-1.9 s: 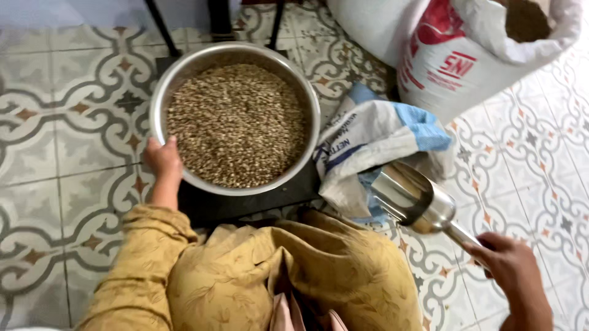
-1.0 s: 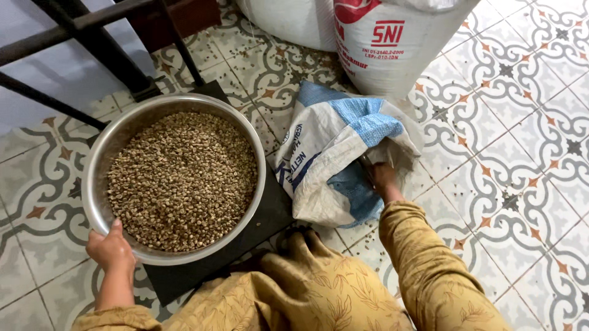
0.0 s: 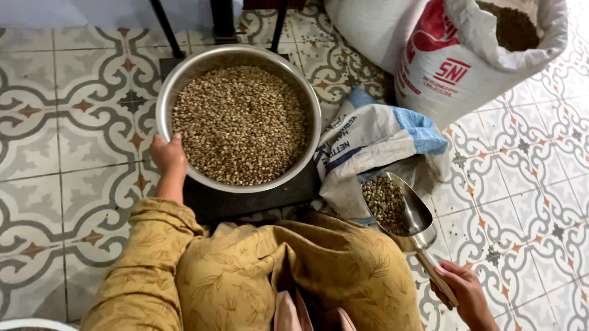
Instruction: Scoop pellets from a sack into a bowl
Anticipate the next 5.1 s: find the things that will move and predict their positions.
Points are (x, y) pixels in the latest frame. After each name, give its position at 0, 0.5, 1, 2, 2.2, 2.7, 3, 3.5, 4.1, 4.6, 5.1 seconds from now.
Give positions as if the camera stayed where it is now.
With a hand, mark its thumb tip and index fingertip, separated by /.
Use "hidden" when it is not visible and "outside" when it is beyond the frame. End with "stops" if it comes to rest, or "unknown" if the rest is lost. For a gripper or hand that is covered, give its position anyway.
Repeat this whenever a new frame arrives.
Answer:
metal scoop: (405, 221) (310, 154) (268, 81) (422, 180) (403, 169) (390, 174) (400, 192) (418, 217) (342, 155) (351, 108) (424, 198)
right hand: (435, 268)/(430, 280) (356, 183)/(361, 184) (302, 113)/(315, 106) (435, 195)/(440, 208) (401, 177)/(406, 191) (395, 194)/(388, 197) (409, 227)/(405, 234) (440, 271)/(432, 277) (391, 180)/(395, 189) (385, 149)/(399, 144) (456, 230)/(456, 240)

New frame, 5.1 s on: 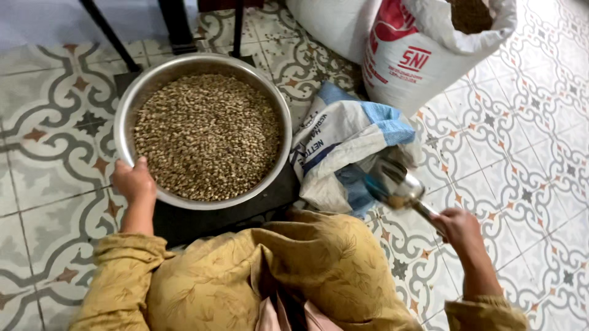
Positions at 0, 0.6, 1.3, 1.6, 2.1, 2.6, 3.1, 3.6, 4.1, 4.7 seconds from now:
metal scoop: (399, 187) (374, 166) (368, 173) (383, 188) (386, 196) (270, 153) (221, 84) (364, 171) (408, 162) (358, 169)
left hand: (142, 157)/(136, 165) (141, 160)/(128, 163) (147, 156)/(130, 158) (144, 157)/(130, 156) (147, 151)/(138, 157) (144, 150)/(138, 154) (135, 151)/(122, 152) (144, 152)/(135, 159) (138, 160)/(128, 158) (132, 159)/(124, 162)
right hand: (431, 214)/(432, 224) (377, 173)/(380, 174) (382, 197)/(378, 203) (400, 226)/(393, 231) (423, 245)/(415, 245) (320, 174)/(321, 180) (266, 116)/(274, 101) (422, 207)/(415, 206) (420, 176)/(423, 187) (371, 179)/(371, 180)

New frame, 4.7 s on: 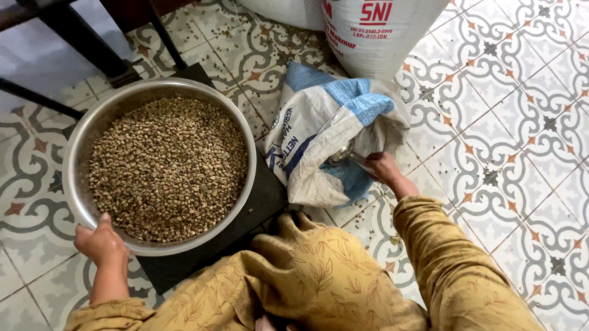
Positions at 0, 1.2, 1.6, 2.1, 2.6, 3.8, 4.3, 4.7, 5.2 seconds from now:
metal scoop: (344, 154) (343, 168) (207, 163) (357, 187) (354, 94) (323, 142) (368, 157) (351, 167) (266, 162)
left hand: (106, 215)/(99, 220) (116, 201)/(107, 208) (114, 204)/(104, 208) (111, 206)/(106, 218) (110, 211)/(104, 217) (111, 216)/(93, 210) (118, 203)/(109, 210) (115, 200)/(108, 206) (108, 205)/(101, 210)
right hand: (360, 162)/(360, 163) (397, 210)/(391, 206) (264, 181)/(266, 163) (421, 225)/(420, 210) (378, 117)/(378, 130) (346, 163)/(341, 167) (403, 195)/(398, 198) (415, 210)/(405, 215) (322, 170)/(318, 165)

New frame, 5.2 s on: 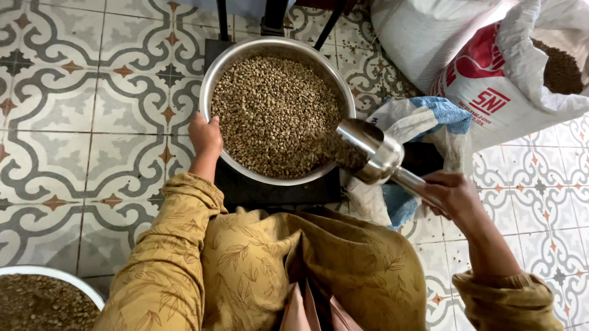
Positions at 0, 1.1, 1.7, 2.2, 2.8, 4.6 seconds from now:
metal scoop: (375, 156) (417, 197) (396, 180) (419, 202) (390, 163) (398, 178)
right hand: (423, 186)/(416, 182) (428, 212)/(432, 215) (397, 196)/(399, 204) (428, 242)/(426, 249) (423, 213)/(423, 212) (399, 201)/(393, 208)

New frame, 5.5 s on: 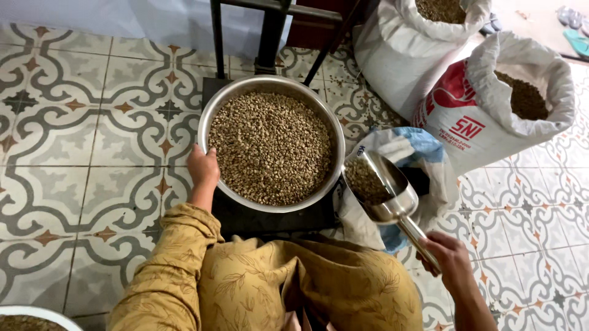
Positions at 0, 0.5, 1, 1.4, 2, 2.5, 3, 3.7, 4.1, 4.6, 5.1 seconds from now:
metal scoop: (387, 193) (356, 109) (427, 231) (402, 211) (388, 204) (420, 240) (356, 161) (423, 209) (404, 219) (383, 198) (403, 225)
left hand: (213, 148)/(205, 149) (212, 146)/(203, 146) (208, 150)/(195, 148) (215, 149)/(193, 146) (213, 151)/(198, 148) (211, 148)/(203, 152) (214, 147)/(206, 150) (213, 147)/(201, 147) (210, 150)/(192, 145) (210, 152)/(199, 153) (215, 151)/(203, 152)
right hand: (423, 242)/(414, 247) (384, 150)/(396, 143) (463, 277)/(467, 270) (411, 232)/(414, 237) (398, 227)/(393, 237) (438, 294)/(428, 296) (396, 202)/(396, 201) (469, 253)/(470, 249) (417, 240)/(418, 243) (385, 215)/(382, 222) (419, 266)/(412, 268)

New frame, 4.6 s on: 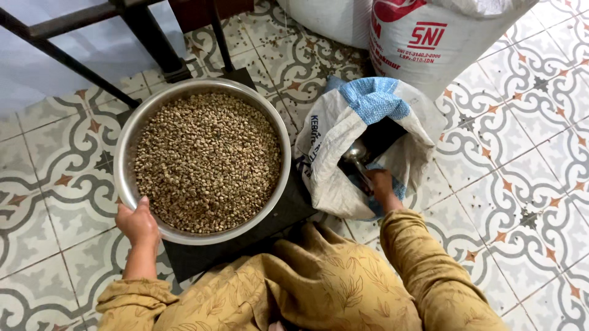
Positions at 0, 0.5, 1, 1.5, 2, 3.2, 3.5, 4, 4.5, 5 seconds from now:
metal scoop: (355, 154) (382, 177) (351, 179) (215, 134) (378, 186) (356, 156) (370, 159) (388, 191) (241, 177) (349, 179)
left hand: (148, 194)/(139, 200) (154, 190)/(144, 195) (151, 184)/(144, 189) (144, 185)/(138, 189) (148, 185)/(141, 190) (146, 192)/(132, 196) (150, 190)/(133, 194) (152, 184)/(140, 188) (148, 184)/(137, 188) (147, 184)/(143, 190)
right hand: (364, 171)/(364, 178) (411, 215)/(405, 218) (404, 224)/(399, 224) (273, 161)/(283, 148) (437, 225)/(435, 218) (364, 176)/(365, 178) (381, 185)/(380, 198) (430, 238)/(431, 249) (288, 191)/(307, 177) (402, 216)/(412, 217)

